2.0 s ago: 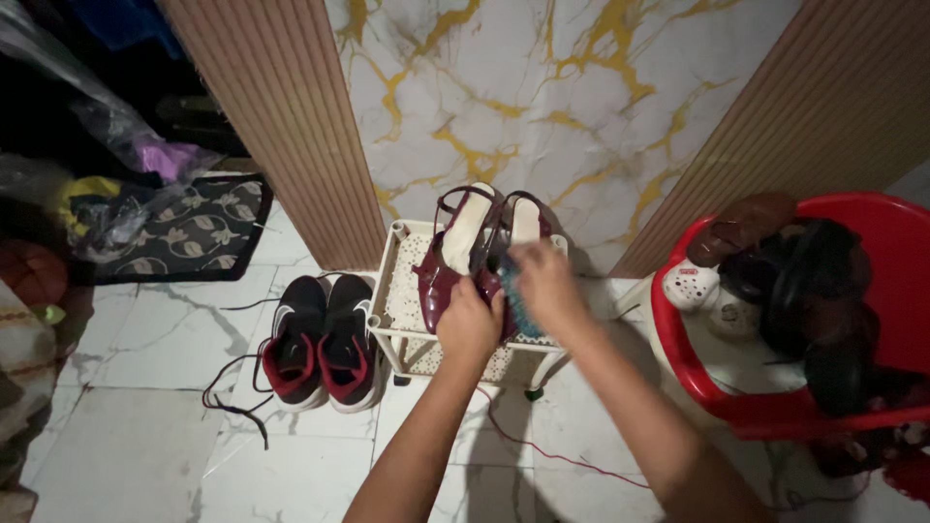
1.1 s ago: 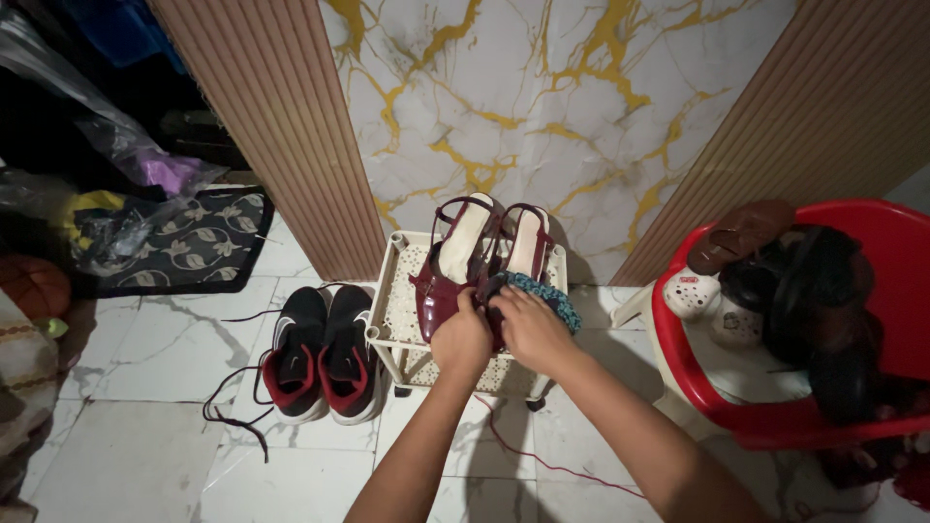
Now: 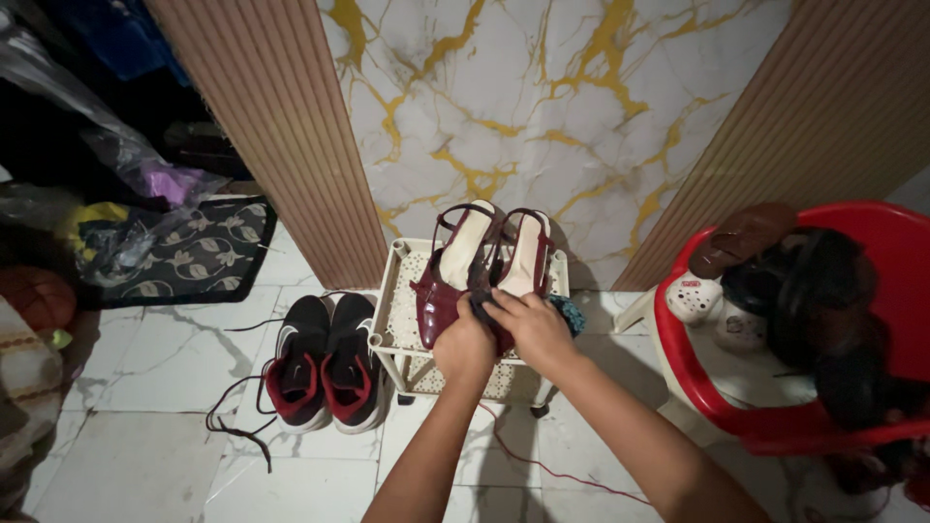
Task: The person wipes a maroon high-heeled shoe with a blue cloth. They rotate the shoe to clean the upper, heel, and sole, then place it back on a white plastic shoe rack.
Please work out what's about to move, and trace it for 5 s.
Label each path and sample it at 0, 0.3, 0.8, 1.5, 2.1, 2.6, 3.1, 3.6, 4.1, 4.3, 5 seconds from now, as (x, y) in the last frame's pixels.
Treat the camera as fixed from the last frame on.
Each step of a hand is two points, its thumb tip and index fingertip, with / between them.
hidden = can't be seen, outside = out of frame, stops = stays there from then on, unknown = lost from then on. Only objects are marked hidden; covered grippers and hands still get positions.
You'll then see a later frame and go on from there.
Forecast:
blue cloth: (562, 311) (523, 312) (567, 315) (527, 314) (531, 308) (571, 323) (570, 321) (556, 336) (516, 274) (539, 306) (532, 312)
left hand: (480, 314)/(468, 297) (475, 310)/(469, 294) (474, 304)/(465, 290) (470, 300)/(466, 289) (468, 300)/(465, 290) (471, 301)/(465, 290) (474, 304)/(463, 289) (507, 331)/(478, 284) (496, 330)/(491, 286) (498, 333)/(494, 289) (499, 339)/(500, 294)
right hand: (519, 328)/(487, 306) (540, 327)/(512, 316) (523, 335)/(486, 315) (536, 330)/(507, 319) (551, 323)/(523, 314) (524, 347)/(497, 334) (524, 342)/(492, 333) (554, 304)/(531, 297) (535, 297)/(509, 278) (553, 285)/(525, 261) (538, 275)/(509, 247)

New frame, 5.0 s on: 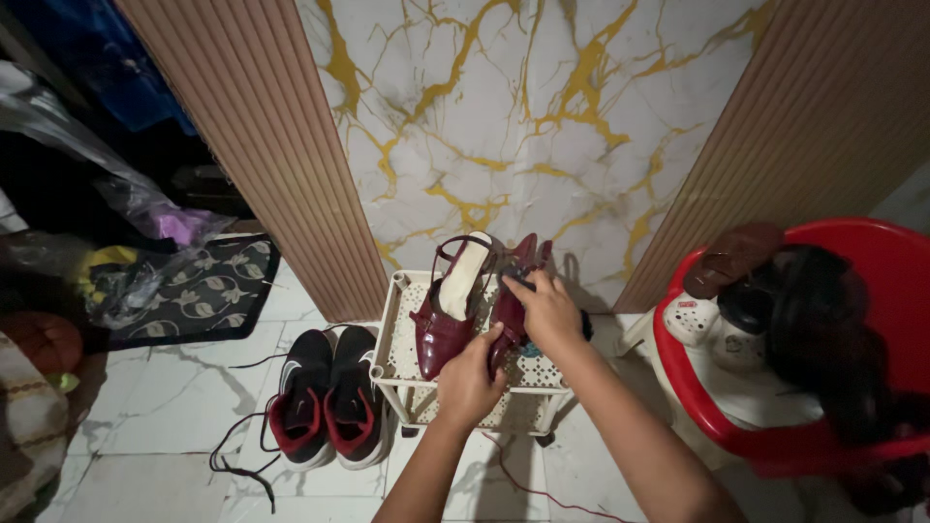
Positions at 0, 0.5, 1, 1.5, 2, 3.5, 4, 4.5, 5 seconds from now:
blue cloth: (529, 343) (542, 368) (533, 349) (544, 367) (532, 353) (570, 350) (576, 361) (565, 362) (560, 359)
left hand: (497, 371)/(497, 326) (496, 369)/(494, 330) (499, 371)/(499, 326) (496, 368)/(493, 327) (496, 364)/(490, 323) (483, 348)/(462, 316) (474, 338)/(458, 314) (472, 332)/(462, 322) (470, 335)/(461, 323)
right hand: (534, 306)/(504, 279) (540, 333)/(499, 320) (537, 305)/(506, 281) (543, 335)/(499, 320) (537, 317)/(502, 286) (517, 355)/(480, 329) (529, 363)/(502, 340) (509, 357)/(488, 325) (517, 375)/(480, 346)

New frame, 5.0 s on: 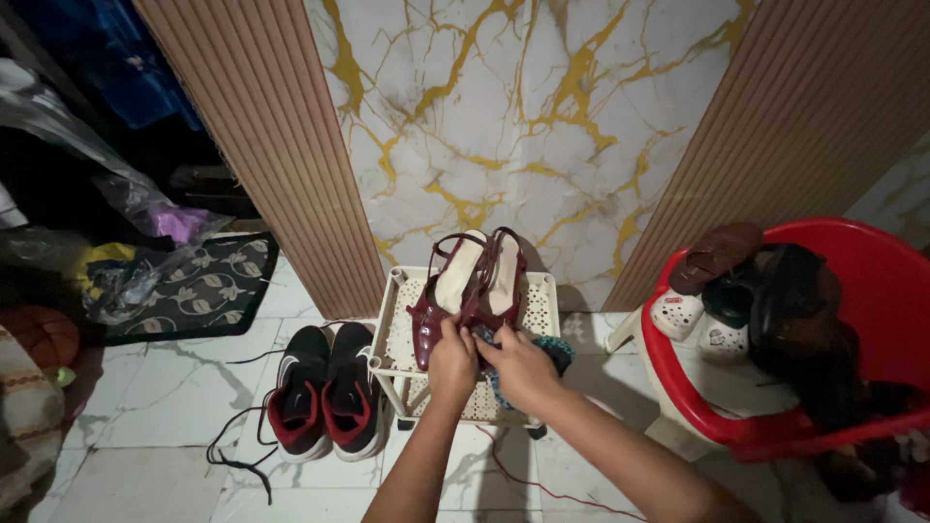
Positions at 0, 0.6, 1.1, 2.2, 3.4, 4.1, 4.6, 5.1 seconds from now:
maroon high-heeled slingback shoe: (494, 292) (496, 297) (500, 296) (501, 296) (497, 298) (492, 299) (491, 308) (484, 315)
blue cloth: (551, 352) (563, 357) (561, 356) (532, 366) (505, 393) (482, 381) (516, 357) (504, 363)
left hand: (465, 328)/(456, 317) (465, 328)/(458, 316) (471, 336)/(459, 318) (474, 339)/(462, 318) (454, 326)/(452, 312) (443, 324)/(445, 312) (449, 319)/(445, 306) (444, 332)/(445, 318)
right hand: (510, 366)/(474, 339) (516, 360)/(495, 330) (515, 362)/(484, 334) (444, 511)/(411, 475) (505, 364)/(470, 354) (490, 373)/(460, 349) (523, 324)/(521, 299) (521, 348)/(490, 323)

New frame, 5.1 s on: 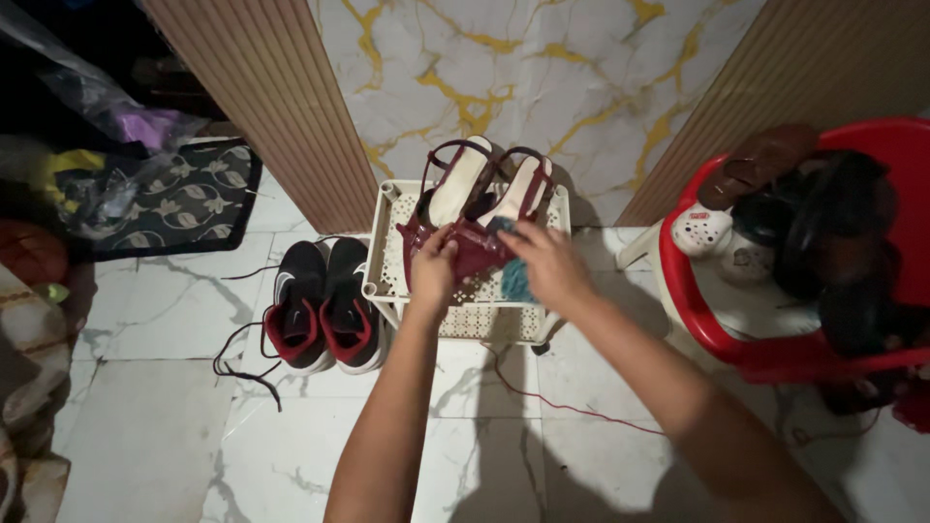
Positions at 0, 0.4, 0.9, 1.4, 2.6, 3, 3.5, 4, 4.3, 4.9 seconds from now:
maroon high-heeled slingback shoe: (497, 224) (500, 228) (500, 229) (503, 230) (494, 222) (507, 208) (494, 200) (481, 195) (492, 198) (508, 204)
blue cloth: (517, 276) (532, 253) (528, 266) (537, 257) (527, 263) (457, 249) (503, 252) (526, 243) (514, 242) (534, 243)
left hand: (452, 242)/(454, 226) (452, 242)/(456, 226) (452, 245)/(456, 230) (461, 249)/(455, 231) (485, 264)/(454, 218) (466, 255)/(454, 228) (459, 233)/(464, 243) (443, 231)/(460, 239) (467, 236)/(454, 229) (484, 252)/(476, 232)
right hand: (537, 261)/(503, 233) (556, 228)/(534, 190) (544, 244)/(511, 230) (547, 221)/(521, 193) (510, 222)/(496, 186) (489, 273)/(455, 263) (523, 236)/(499, 216) (550, 215)/(533, 189) (531, 210)/(513, 179) (556, 204)/(542, 167)

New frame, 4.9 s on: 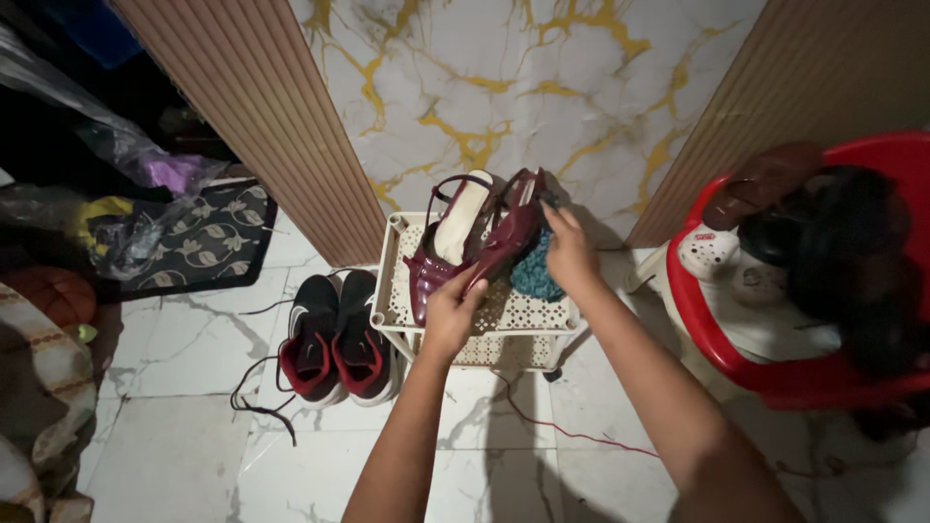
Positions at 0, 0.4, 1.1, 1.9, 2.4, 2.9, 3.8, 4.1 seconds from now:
maroon high-heeled slingback shoe: (506, 235) (506, 237) (513, 244) (517, 243) (527, 241) (537, 242) (535, 233) (527, 249)
blue cloth: (535, 272) (529, 283) (551, 267) (534, 282) (507, 244) (503, 256) (490, 251) (537, 290)
left hand: (484, 283)/(476, 263) (485, 286)/(478, 264) (495, 291)/(473, 251) (484, 299)/(471, 252) (494, 308)/(482, 263) stops
right hand: (554, 234)/(538, 199) (546, 257)/(515, 228) (564, 235)/(548, 202) (541, 250)/(513, 219) (535, 269)/(504, 248) (535, 282)/(502, 258) (523, 283)/(493, 258) (549, 255)/(521, 226)

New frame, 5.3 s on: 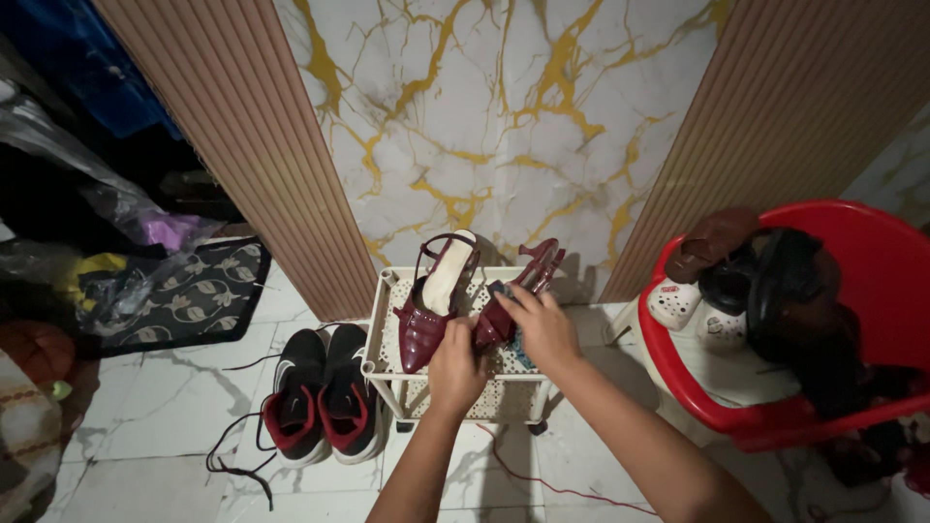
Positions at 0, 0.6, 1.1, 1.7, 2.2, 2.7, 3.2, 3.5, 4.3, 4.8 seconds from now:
maroon high-heeled slingback shoe: (516, 296) (517, 296) (518, 290) (521, 296) (514, 301) (489, 301) stops
blue cloth: (520, 349) (516, 342) (506, 316) (499, 308) (528, 340) (539, 327) (483, 315) (487, 319) (482, 331) (481, 319)
left hand: (481, 357)/(475, 321) (483, 356)/(475, 322) (483, 355)/(475, 320) (488, 349)/(481, 324) (483, 356)/(481, 316) (450, 318)/(447, 300) (446, 326)/(448, 305) stops
right hand: (529, 324)/(496, 295) (527, 330)/(496, 317) (530, 330)/(495, 307) (519, 332)/(488, 306) (538, 300)/(522, 266) (549, 295)/(535, 265) (489, 347)/(475, 319) (495, 349)/(473, 322) (498, 353)/(468, 334) (491, 346)/(467, 325)

